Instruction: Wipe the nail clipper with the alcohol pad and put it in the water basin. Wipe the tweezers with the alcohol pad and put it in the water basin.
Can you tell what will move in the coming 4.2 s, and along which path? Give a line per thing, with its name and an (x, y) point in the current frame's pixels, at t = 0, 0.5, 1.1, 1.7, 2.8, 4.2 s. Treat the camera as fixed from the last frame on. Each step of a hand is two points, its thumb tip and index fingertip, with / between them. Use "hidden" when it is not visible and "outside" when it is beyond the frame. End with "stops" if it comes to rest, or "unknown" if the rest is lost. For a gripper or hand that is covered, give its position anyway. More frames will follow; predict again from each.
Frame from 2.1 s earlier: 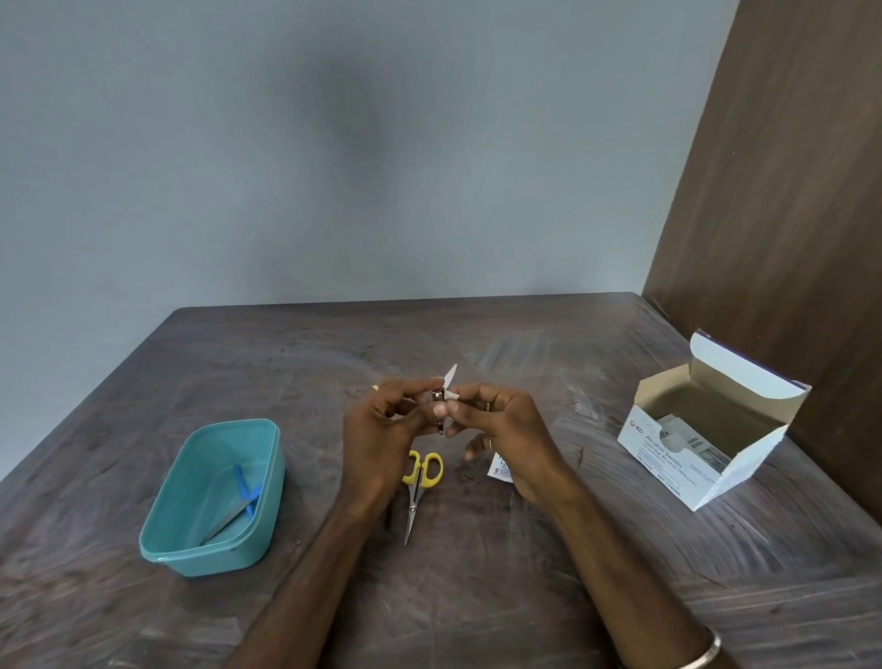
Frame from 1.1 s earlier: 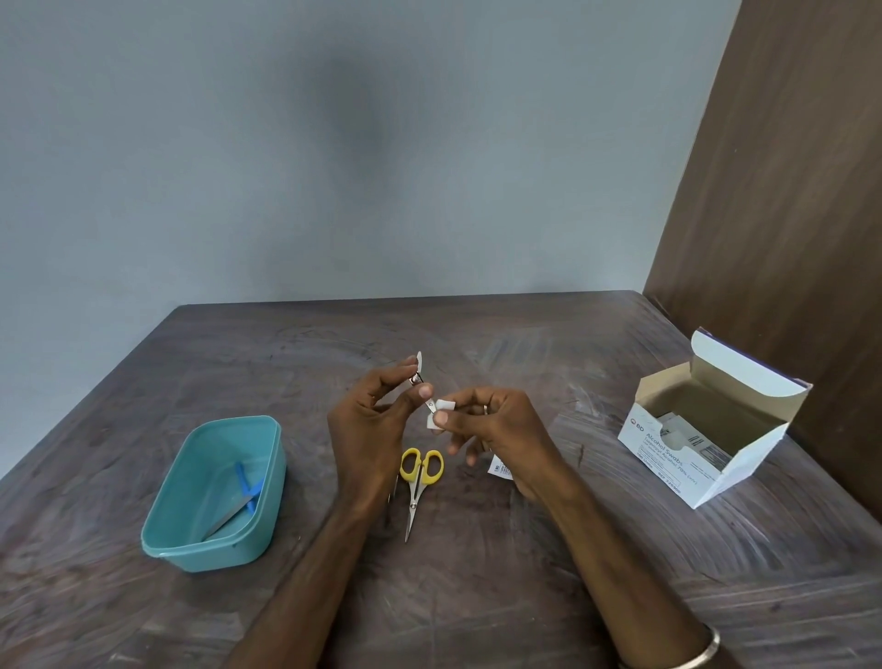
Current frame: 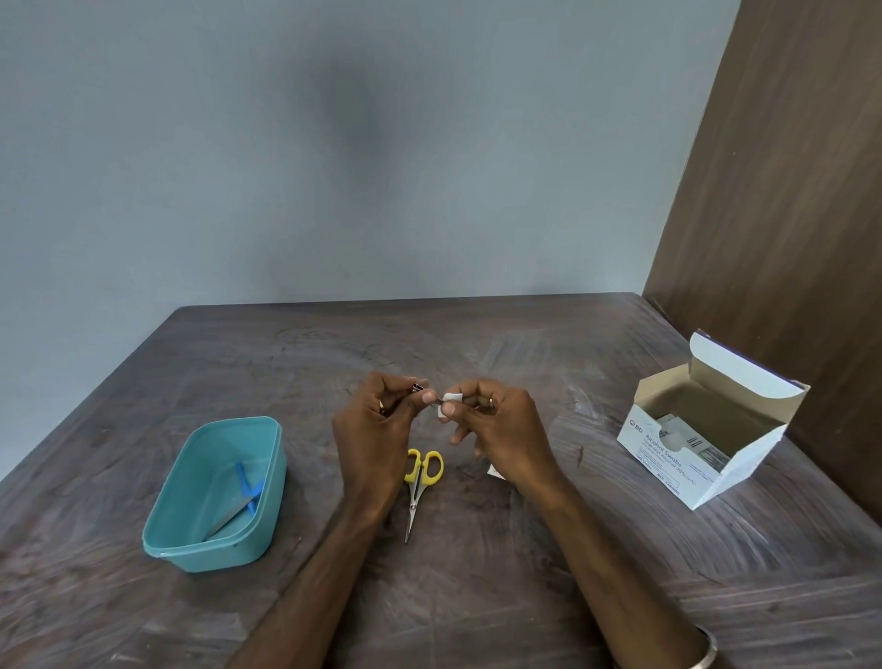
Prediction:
metal nail clipper: (418, 389) (427, 391) (436, 390) (432, 392) (250, 414) hidden
left hand: (427, 390)/(417, 385) (436, 402)/(431, 378) (436, 402)/(436, 372) (430, 403)/(429, 373) (268, 415)/(258, 393) (336, 428)/(332, 421)

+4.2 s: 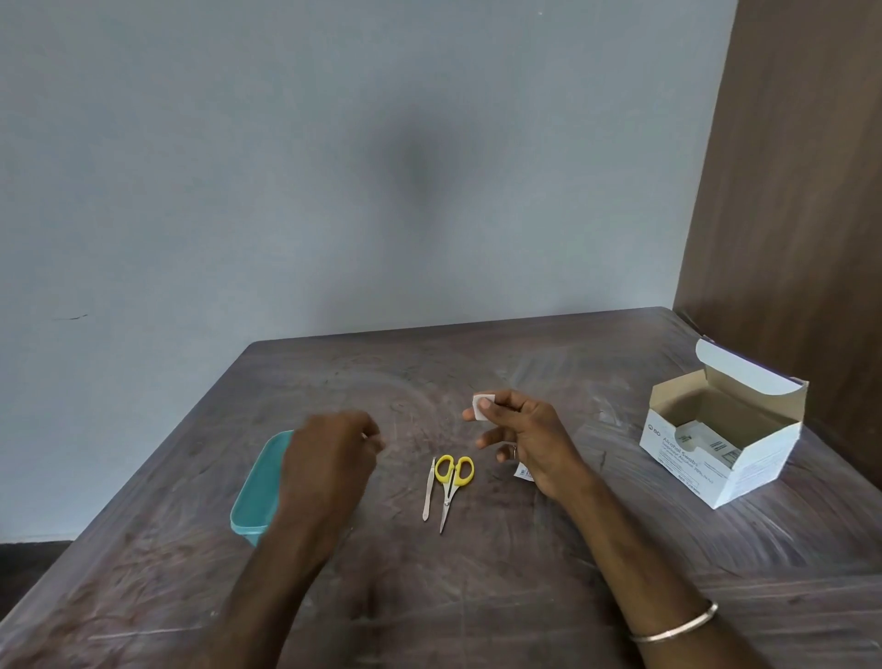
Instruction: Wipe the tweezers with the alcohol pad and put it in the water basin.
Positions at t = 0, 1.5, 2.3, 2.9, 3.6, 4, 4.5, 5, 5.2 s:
white alcohol pad: (482, 404) (476, 411) (472, 419) (474, 419) (484, 399) (509, 386) (504, 389) (509, 387) (500, 395)
metal tweezers: (429, 488) (474, 420) (471, 433) (471, 427) (479, 395) (478, 402) stops
left hand: (379, 431)/(376, 426) (448, 409)/(452, 411) (462, 402)/(469, 421) (452, 390)/(459, 408) (488, 420)/(479, 421) (481, 433)/(476, 430) (482, 436)/(481, 433) (479, 436)/(482, 430) (474, 437)/(480, 428)
right hand: (480, 403)/(475, 402) (472, 412)/(470, 409) (467, 422)/(465, 420) (470, 419)/(468, 420) (484, 399)/(482, 393) (507, 390)/(507, 375) (505, 392)/(502, 381) (510, 389)/(505, 379) (502, 397)/(498, 373)

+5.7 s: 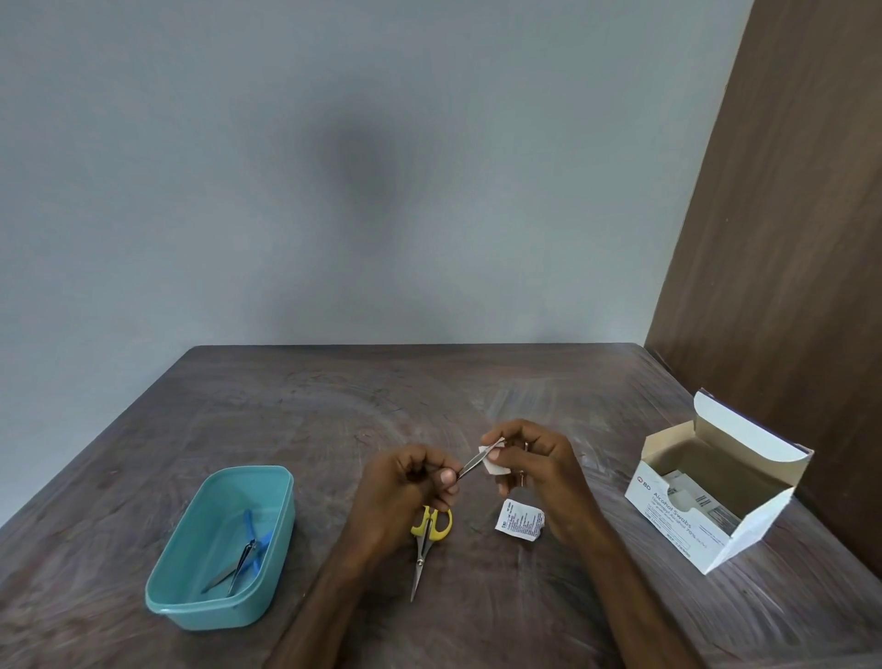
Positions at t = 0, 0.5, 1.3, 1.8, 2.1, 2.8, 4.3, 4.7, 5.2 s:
white alcohol pad: (493, 459) (490, 454) (489, 441) (471, 454) (471, 452) (478, 448) (511, 420) (497, 429) (487, 457)
metal tweezers: (474, 462) (473, 455) (477, 447) (477, 446) (474, 446) (474, 447) (463, 440) (463, 453) (468, 455)
left hand: (445, 475)/(455, 475) (444, 475)/(454, 475) (448, 471)/(458, 465) (438, 465)/(459, 460) (436, 463)/(454, 458) (437, 462)/(453, 460) (426, 456)/(441, 455) (427, 462)/(443, 464) (427, 464)/(444, 463)
right hand: (489, 453)/(484, 445) (483, 457)/(481, 452) (484, 443)/(480, 452) (463, 458)/(464, 466) (465, 454)/(465, 461) (473, 450)/(474, 458) (508, 427)/(505, 408) (498, 438)/(496, 411) (490, 454)/(484, 443)

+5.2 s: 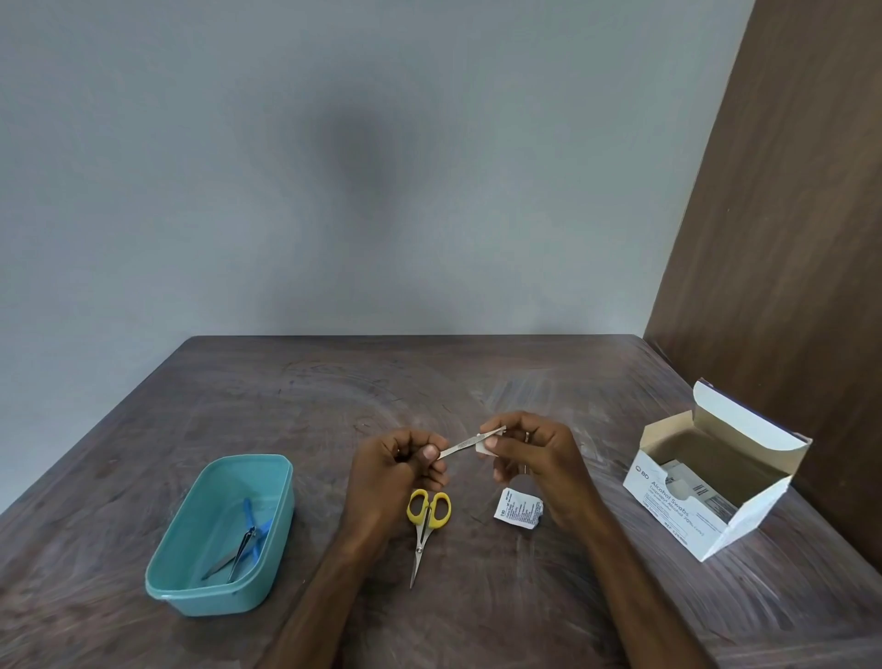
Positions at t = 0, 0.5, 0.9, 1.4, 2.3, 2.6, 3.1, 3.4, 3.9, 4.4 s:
white alcohol pad: (487, 446) (480, 441) (476, 440) (473, 445) (473, 439) (475, 437) (489, 423) (489, 418) (504, 413) (488, 430)
metal tweezers: (467, 444) (465, 439) (465, 440) (474, 442) (479, 436) (479, 434) (475, 432) (474, 438) (449, 430) (449, 430)
right hand: (489, 443)/(483, 432) (486, 435)/(479, 438) (481, 440)/(474, 437) (472, 451)/(468, 446) (469, 446)/(466, 446) (476, 442)/(472, 442) (491, 428)/(485, 427) (490, 428)/(486, 403) (504, 419)/(507, 399) (486, 438)/(482, 414)

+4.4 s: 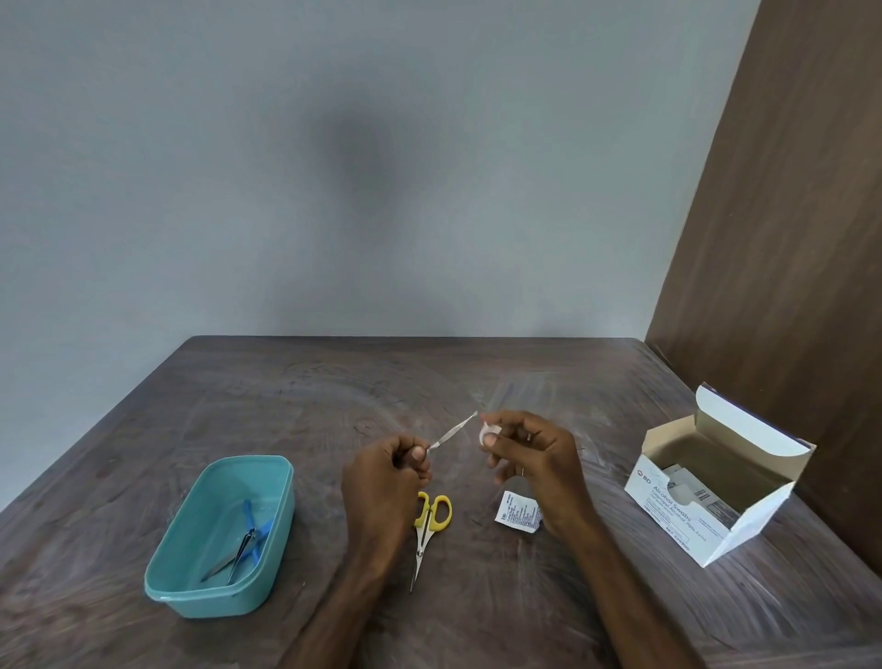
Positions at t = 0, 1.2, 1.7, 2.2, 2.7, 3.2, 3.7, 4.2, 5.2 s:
white alcohol pad: (489, 433) (476, 431) (464, 447) (458, 462) (449, 472) (454, 462) (455, 448) (470, 441) (464, 448)
metal tweezers: (451, 433) (461, 442) (472, 433) (463, 435) (436, 445) (444, 443) (466, 469) (460, 434) (450, 442)
left hand: (410, 457)/(430, 451) (427, 461)/(449, 455) (445, 453)/(456, 451) (444, 442)/(444, 435) (424, 432)/(426, 427) (437, 442)/(442, 438) (453, 447)/(463, 441) (439, 443)/(435, 427) (443, 445)/(441, 418)
right hand: (487, 441)/(483, 417) (473, 431)/(474, 423) (459, 449)/(470, 421) (453, 460)/(459, 413) (443, 472)/(441, 452) (453, 461)/(442, 465) (455, 441)/(446, 463) (469, 437)/(461, 453) (463, 442)/(458, 465)

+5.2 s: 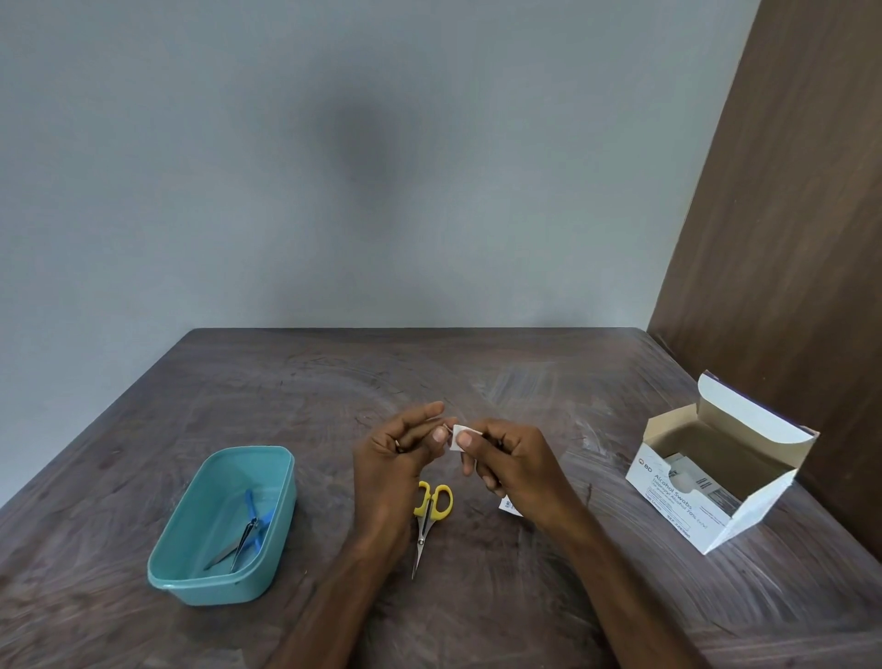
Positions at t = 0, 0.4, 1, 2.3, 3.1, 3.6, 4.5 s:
metal tweezers: (451, 432) (450, 433) (448, 435) (447, 433) (450, 466) (451, 468) (445, 477)
left hand: (443, 434)/(441, 407) (443, 436)/(449, 424) (448, 443)/(452, 433) (443, 437)/(452, 417) (457, 445)/(446, 396) (463, 457)/(461, 405) (468, 457)/(440, 395)
right hand: (463, 431)/(459, 454) (463, 432)/(462, 460) (459, 433)/(457, 447) (463, 435)/(466, 432) (465, 434)/(455, 425) (467, 435)/(456, 424) (473, 434)/(466, 434)

